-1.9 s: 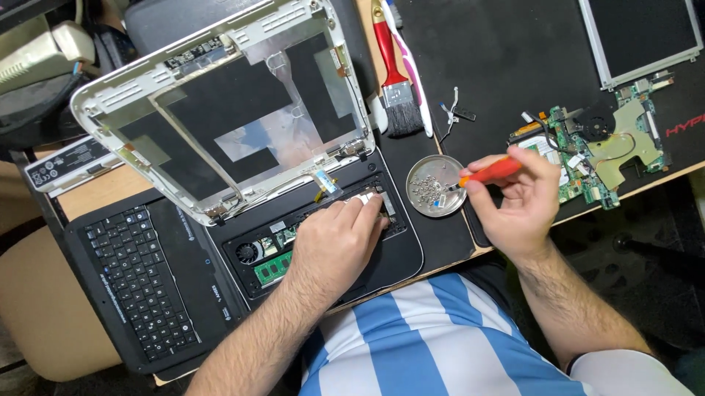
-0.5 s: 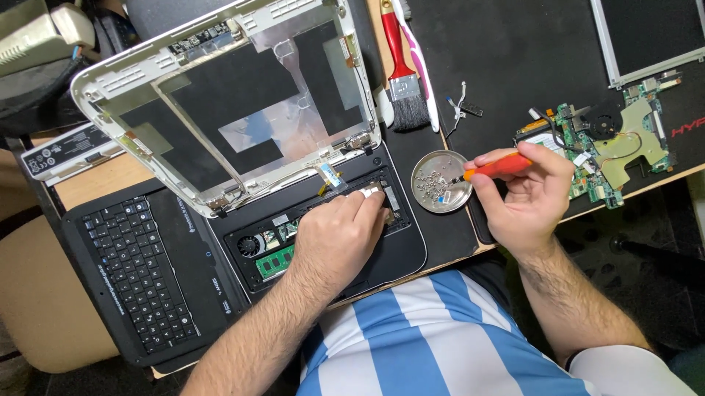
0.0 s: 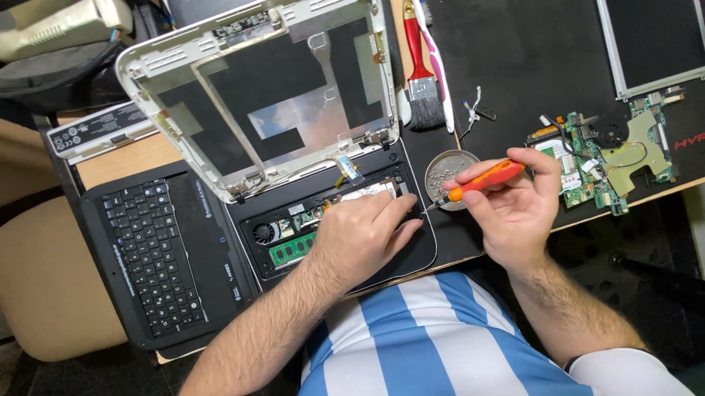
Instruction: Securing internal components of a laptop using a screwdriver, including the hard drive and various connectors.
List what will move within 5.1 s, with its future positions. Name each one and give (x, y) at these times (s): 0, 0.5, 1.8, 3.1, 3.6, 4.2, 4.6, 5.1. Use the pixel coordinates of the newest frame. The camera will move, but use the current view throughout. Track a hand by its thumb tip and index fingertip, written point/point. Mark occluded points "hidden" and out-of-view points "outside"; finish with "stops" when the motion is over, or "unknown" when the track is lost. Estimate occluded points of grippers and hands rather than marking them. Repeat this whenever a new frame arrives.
red and orange screwdriver: (483, 181) (473, 183) (484, 185) (249, 286) (251, 283) (250, 284) (250, 278) (248, 285)
left hand: (413, 220)/(410, 200) (409, 216)/(407, 209) (414, 216)/(402, 204) (265, 301)/(250, 293) (277, 321)/(250, 291) (272, 301)/(253, 288) (265, 302)/(251, 290) (269, 295)/(253, 290)
right hand: (465, 193)/(515, 148) (454, 195)/(504, 151) (466, 198)/(525, 168) (265, 284)/(231, 294) (267, 281)/(233, 291) (265, 279)/(233, 294) (267, 273)/(232, 282) (265, 282)/(234, 297)

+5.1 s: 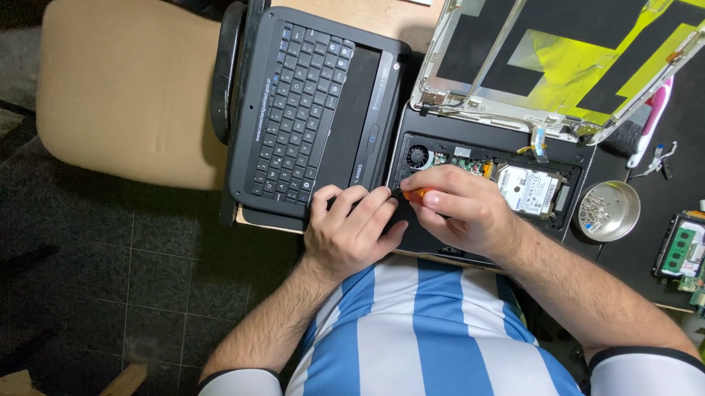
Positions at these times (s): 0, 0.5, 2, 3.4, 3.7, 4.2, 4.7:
right hand: (413, 202)/(422, 197) (407, 202)/(410, 195) (417, 194)/(426, 178) (414, 195)/(426, 180) (414, 195)/(422, 182) (407, 203)/(412, 189) (405, 202)/(397, 195)

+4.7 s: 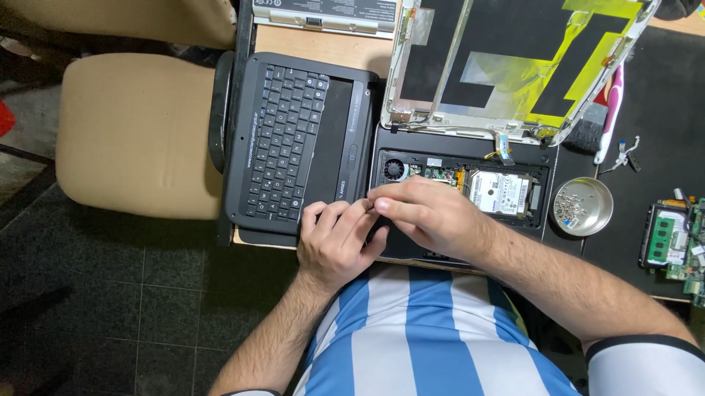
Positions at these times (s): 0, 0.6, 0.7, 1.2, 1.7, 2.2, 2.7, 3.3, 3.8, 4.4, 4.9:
red and orange screwdriver: (380, 207) (389, 199) (389, 198) (386, 204) (387, 203) (382, 202) (385, 203) (384, 203) (389, 199) (387, 205) (473, 223)
left hand: (389, 221)/(377, 213) (386, 221)/(375, 212) (386, 222)/(375, 212) (387, 219)/(375, 214) (374, 203)/(374, 204) (375, 202)/(374, 201) (373, 202)/(374, 200) (373, 203)/(371, 203) (372, 203)/(372, 202) (375, 202)/(376, 201) (385, 206)/(388, 204)
right hand: (384, 212)/(371, 203) (393, 206)/(391, 189) (389, 208)/(386, 188) (385, 211)/(382, 202) (384, 212)/(383, 204) (379, 209)/(372, 203) (383, 210)/(384, 200) (382, 208)/(376, 200) (389, 206)/(389, 194) (390, 211)/(389, 202) (445, 241)/(443, 240)

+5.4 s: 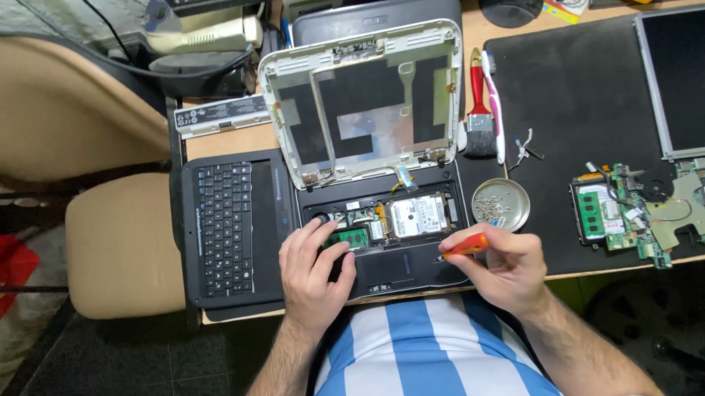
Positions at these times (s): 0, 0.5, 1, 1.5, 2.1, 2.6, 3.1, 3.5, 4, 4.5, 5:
red and orange screwdriver: (467, 246) (547, 202) (551, 202) (563, 195) (547, 201) (541, 201) (542, 202) (537, 205) (532, 202) (548, 195) (550, 184)
left hand: (349, 250)/(346, 246) (360, 250)/(355, 236) (363, 253)/(358, 236) (366, 251)/(363, 234) (366, 250)/(360, 231) (365, 249)/(357, 229) (365, 250)/(357, 229) stops
right hand: (451, 261)/(451, 245) (533, 206)/(579, 174) (556, 201)/(580, 189) (548, 194)/(594, 176) (529, 204)/(572, 187) (526, 202)/(562, 188) (522, 202)/(560, 188) (518, 204)/(557, 190) (511, 204)/(548, 188) (528, 195)/(568, 178) (536, 185)/(572, 159)

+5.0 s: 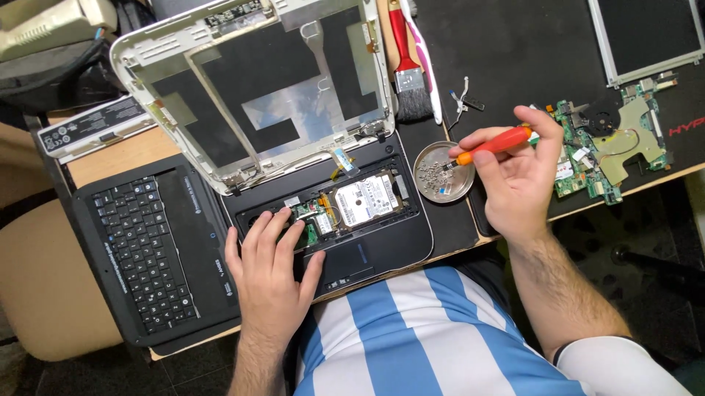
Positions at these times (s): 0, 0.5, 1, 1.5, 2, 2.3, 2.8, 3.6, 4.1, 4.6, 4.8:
red and orange screwdriver: (493, 146) (496, 143) (400, 190) (363, 209) (360, 213) (359, 216) (351, 222) (347, 235) (347, 236) (351, 232) (356, 221)
left hand: (319, 250)/(300, 225) (319, 249)/(299, 225) (326, 252)/(319, 251) (324, 241)/(323, 238) (321, 242)/(321, 243) (323, 241)/(321, 243) (320, 244)/(322, 240) (322, 245)/(327, 241) (323, 246)/(325, 244) (324, 247)/(323, 237) (288, 255)/(304, 251)
right hand: (479, 149)/(513, 116) (485, 144)/(514, 113) (389, 196)/(407, 164) (349, 218)/(366, 181) (347, 222)/(363, 185) (347, 224)/(364, 187) (345, 237)/(355, 195) (338, 244)/(356, 221) (338, 246)/(363, 223) (340, 244)/(369, 218) (346, 235)/(376, 206)

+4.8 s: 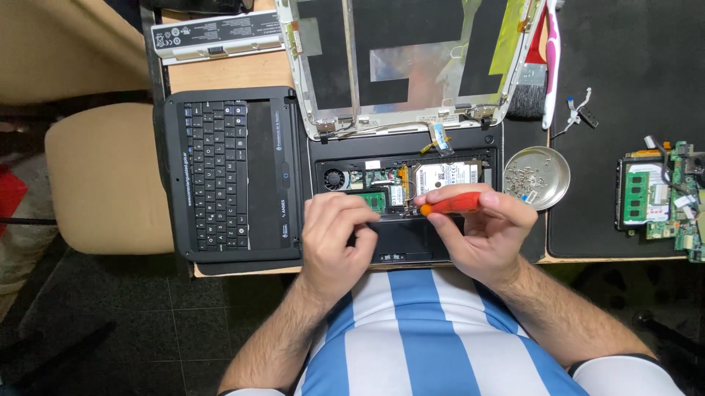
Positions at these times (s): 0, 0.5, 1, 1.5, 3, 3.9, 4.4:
red and orange screwdriver: (452, 204) (435, 194) (416, 202) (406, 210) (402, 217) (398, 211) (404, 208)
left hand: (358, 218)/(379, 219) (369, 223)/(379, 222) (370, 223)/(380, 223) (350, 218)/(365, 218) (327, 220)/(326, 229) stops
right hand: (430, 215)/(485, 193) (420, 208)/(460, 178) (408, 214)/(424, 189) (399, 217)/(406, 212) (394, 218)/(399, 217) (401, 216)/(395, 213) (401, 214)/(405, 205)

